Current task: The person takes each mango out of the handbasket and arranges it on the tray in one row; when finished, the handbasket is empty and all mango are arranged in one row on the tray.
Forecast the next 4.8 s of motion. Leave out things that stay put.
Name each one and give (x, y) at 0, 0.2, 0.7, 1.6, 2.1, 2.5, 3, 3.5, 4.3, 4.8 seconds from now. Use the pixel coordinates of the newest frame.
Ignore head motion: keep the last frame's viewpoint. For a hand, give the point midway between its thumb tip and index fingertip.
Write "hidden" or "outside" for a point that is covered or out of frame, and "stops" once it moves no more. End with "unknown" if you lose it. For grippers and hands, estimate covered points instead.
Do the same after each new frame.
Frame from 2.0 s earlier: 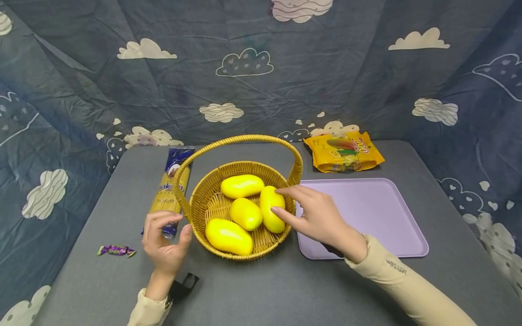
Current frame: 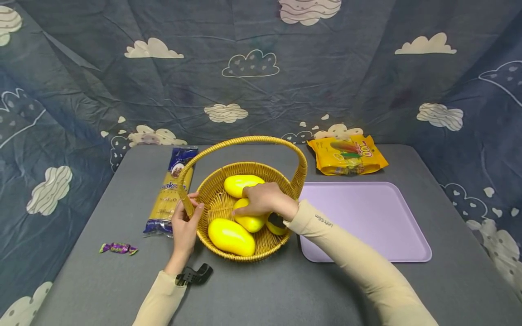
yellow mango: (249, 216) (249, 216) (245, 214) (243, 211) (250, 204) (264, 205) (308, 201) (327, 199) (319, 209) (316, 211)
right hand: (247, 207) (247, 207) (245, 205) (242, 200) (249, 194) (265, 197) (312, 195) (334, 192) (325, 197) (322, 199)

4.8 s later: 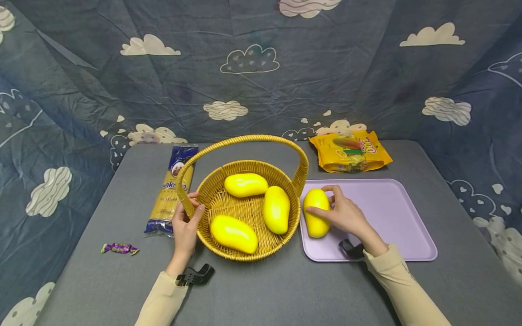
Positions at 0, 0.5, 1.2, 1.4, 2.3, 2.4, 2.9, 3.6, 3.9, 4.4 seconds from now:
right hand: (324, 197) (323, 198) (329, 195) (330, 195) (300, 192) (292, 193) (252, 206) (236, 222) (232, 226) (229, 226)

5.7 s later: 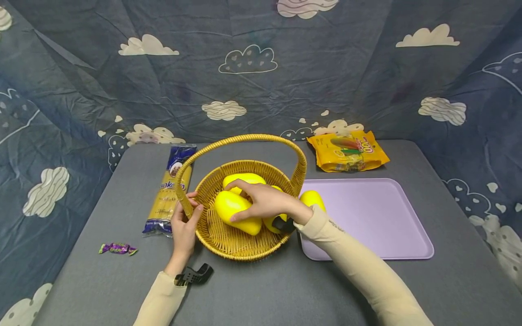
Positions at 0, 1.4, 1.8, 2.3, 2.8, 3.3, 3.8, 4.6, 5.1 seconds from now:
yellow mango: (237, 213) (315, 190) (340, 190) (343, 200) (343, 208) stops
right hand: (237, 204) (326, 184) (350, 180) (352, 187) (351, 194) (349, 195) (349, 196) (337, 191) (305, 197)

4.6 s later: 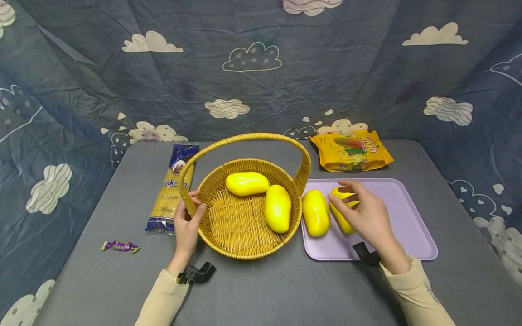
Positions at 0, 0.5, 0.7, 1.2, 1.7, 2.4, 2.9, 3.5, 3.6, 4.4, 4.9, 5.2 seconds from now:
yellow mango: (277, 208) (277, 208) (277, 208) (277, 208) (276, 210) (274, 209) (271, 209) (267, 212) (266, 212) (262, 216) (254, 208) (256, 205)
right hand: (341, 191) (309, 197) (295, 200) (274, 199) (271, 200) (277, 199) (271, 200) (263, 207) (262, 209) (257, 212) (252, 199) (256, 196)

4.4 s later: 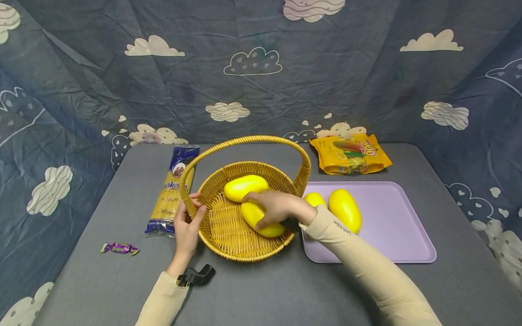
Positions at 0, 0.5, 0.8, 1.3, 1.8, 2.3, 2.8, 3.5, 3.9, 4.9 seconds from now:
yellow mango: (262, 218) (254, 210) (257, 207) (277, 200) (313, 206) (358, 198) (378, 200) (377, 209) stops
right hand: (257, 214) (252, 201) (256, 198) (281, 192) (321, 198) (368, 192) (389, 193) (387, 201) (387, 203) (397, 202)

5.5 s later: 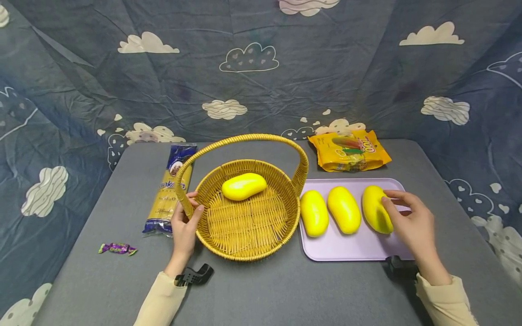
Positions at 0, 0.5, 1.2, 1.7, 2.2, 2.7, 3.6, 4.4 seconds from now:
yellow mango: (244, 187) (244, 187) (244, 187) (244, 187) (243, 188) (244, 190) (251, 205) (250, 213)
right hand: (390, 195) (334, 196) (259, 192) (246, 185) (243, 184) (244, 186) (248, 199) (247, 208)

